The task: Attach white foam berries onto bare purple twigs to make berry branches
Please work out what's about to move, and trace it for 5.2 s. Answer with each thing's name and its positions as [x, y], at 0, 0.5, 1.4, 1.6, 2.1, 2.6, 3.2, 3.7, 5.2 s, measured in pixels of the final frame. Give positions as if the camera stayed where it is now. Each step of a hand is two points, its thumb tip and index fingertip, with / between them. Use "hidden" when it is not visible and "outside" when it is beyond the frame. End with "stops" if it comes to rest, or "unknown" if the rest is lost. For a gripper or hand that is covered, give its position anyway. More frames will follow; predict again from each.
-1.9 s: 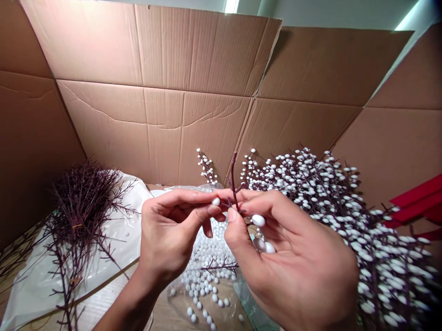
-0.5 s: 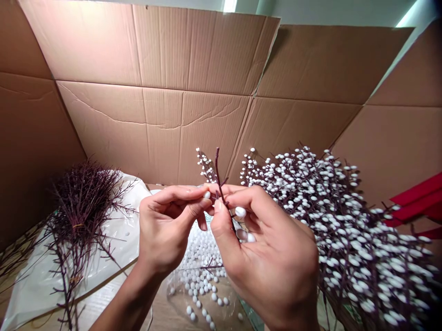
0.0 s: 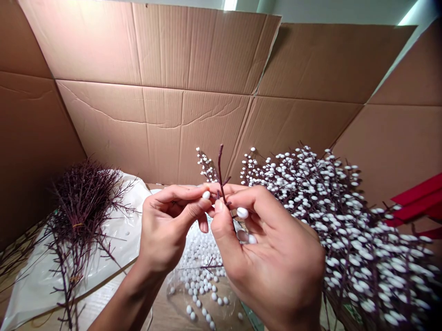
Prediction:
white foam berry: [206, 195] [204, 195] [202, 193] [201, 193] [201, 194] [201, 195] [201, 194] [201, 194] [197, 187]
left hand: [216, 199]/[208, 193] [214, 198]/[207, 192] [214, 195]/[205, 194] [214, 194]/[203, 196] [211, 196]/[201, 198] [209, 196]/[202, 199] [213, 194]/[200, 199] [217, 194]/[201, 201] [202, 185]/[202, 181]
right hand: [216, 210]/[220, 209] [213, 215]/[218, 214] [210, 214]/[216, 208] [208, 213]/[211, 205] [208, 215]/[210, 205] [208, 217]/[210, 206] [207, 213]/[212, 204] [208, 214]/[212, 204] [207, 212]/[210, 190]

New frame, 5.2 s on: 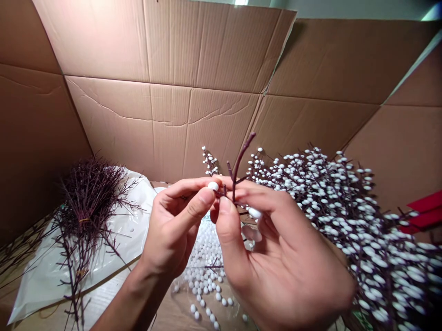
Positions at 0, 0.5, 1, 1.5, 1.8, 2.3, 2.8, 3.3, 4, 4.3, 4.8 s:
white foam berry: [213, 187] [215, 189] [215, 189] [215, 193] stops
left hand: [219, 185]/[219, 181] [220, 186]/[218, 183] [220, 190]/[218, 182] [219, 192]/[219, 188] [217, 196]/[216, 189] [223, 195]/[219, 192] [221, 193]/[217, 189] [222, 193]/[220, 191] [223, 194]/[217, 192] [222, 194]/[217, 190] [220, 192]/[216, 189]
right hand: [220, 213]/[226, 190] [225, 209]/[225, 197] [227, 207]/[228, 203] [227, 206]/[228, 207] [228, 204]/[224, 204] [228, 207]/[224, 205] [225, 208]/[222, 202] [224, 205]/[222, 201] [224, 203]/[218, 198] [221, 206]/[216, 196] [219, 206]/[215, 194]

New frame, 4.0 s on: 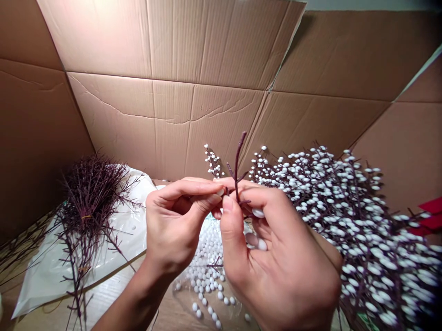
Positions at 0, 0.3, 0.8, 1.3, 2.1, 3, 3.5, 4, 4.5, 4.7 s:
white foam berry: [220, 192] [220, 191] [220, 190] [221, 191] [219, 197] [216, 205] [215, 207] stops
left hand: [230, 191]/[223, 189] [228, 191]/[223, 188] [226, 190]/[222, 186] [228, 190]/[224, 187] [224, 199]/[228, 189] [228, 208]/[223, 201] [226, 209]/[220, 203] [230, 219]/[222, 209] [231, 221]/[224, 208] [227, 217]/[222, 208]
right hand: [230, 201]/[224, 195] [227, 204]/[222, 194] [224, 204]/[221, 192] [225, 203]/[224, 191] [228, 209]/[226, 203] [222, 217]/[219, 204] [221, 220]/[216, 203] [223, 218]/[215, 206] stops

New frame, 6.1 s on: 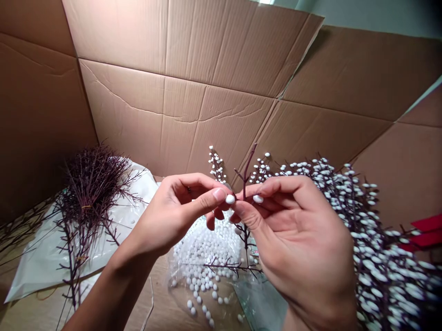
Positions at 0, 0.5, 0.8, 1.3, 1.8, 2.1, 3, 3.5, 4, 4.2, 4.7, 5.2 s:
purple twig with white berries: [244, 204] [240, 212] [235, 221] [232, 215] [217, 207] [217, 208] [223, 208] [243, 195] [250, 196] [251, 198] stops
white foam berry: [230, 200] [228, 207] [228, 216] [228, 207] [229, 196] [229, 190] [227, 182] [247, 179] [257, 181] [260, 181] [263, 181] [260, 184]
left hand: [230, 194]/[236, 199] [233, 204]/[233, 202] [234, 210]/[234, 211] [232, 204]/[225, 208] [223, 190]/[227, 192] [222, 190]/[224, 193] [226, 187]/[223, 186] [213, 254]/[213, 259] unknown
right hand: [234, 199]/[254, 192] [229, 206]/[247, 204] [226, 208]/[242, 200] [232, 215]/[241, 192] [222, 202]/[223, 193] [222, 203]/[226, 192] [226, 192]/[224, 188] [245, 187]/[245, 186] [253, 189]/[252, 188] [255, 189]/[256, 188] [257, 190]/[255, 190] [255, 193]/[255, 193]

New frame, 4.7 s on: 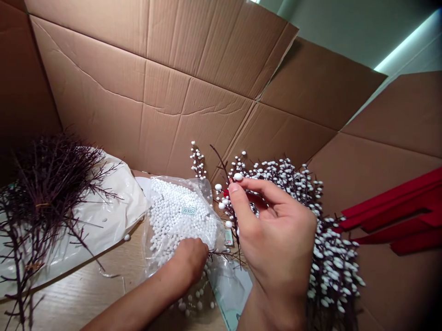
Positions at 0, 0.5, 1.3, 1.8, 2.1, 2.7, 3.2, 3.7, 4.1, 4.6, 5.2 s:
purple twig with white berries: [229, 195] [228, 195] [206, 197] [212, 195] [212, 196] [211, 196] [210, 196] [210, 196] [211, 195] [208, 196] [206, 199]
white foam berry: [238, 177] [236, 179] [211, 186] [215, 187] [216, 187] [215, 186] [213, 187] [213, 186] [215, 185] [212, 185] [208, 189]
left hand: [189, 271]/[197, 261] [188, 240]/[195, 248] [206, 185]/[207, 183] [212, 189]/[212, 185] [214, 194]/[212, 185] [209, 193]/[212, 187] [208, 192]/[211, 188] [207, 191]/[212, 188] [215, 193]/[212, 185] [208, 184]/[207, 184] [208, 192]/[205, 194]
right hand: [233, 185]/[231, 185] [231, 188]/[230, 188] [210, 195]/[206, 192] [218, 195]/[213, 193] [220, 195]/[214, 194] [220, 195]/[213, 192] [220, 194]/[211, 192] [220, 194]/[210, 191] [216, 195]/[210, 188] [214, 196]/[205, 190] [213, 197]/[202, 190]

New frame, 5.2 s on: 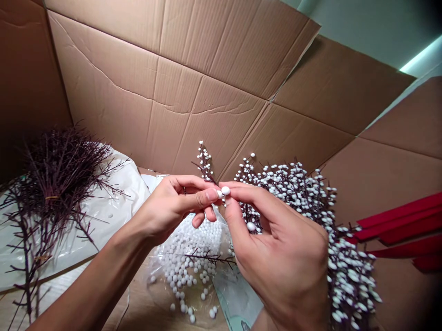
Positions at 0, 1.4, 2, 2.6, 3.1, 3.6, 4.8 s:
white foam berry: [226, 190] [219, 191] [218, 191] [223, 190] [218, 191] [216, 192] [230, 186]
left hand: [227, 194]/[222, 196] [223, 193]/[221, 195] [224, 192]/[220, 197] [223, 194]/[224, 197] [223, 195]/[219, 197] [224, 196]/[218, 199] [218, 186]/[216, 194]
right hand: [231, 199]/[220, 191] [226, 199]/[215, 194] [226, 198]/[213, 196] [225, 200]/[216, 192] [225, 199]/[214, 194] [222, 199]/[210, 199] [224, 197]/[223, 194]

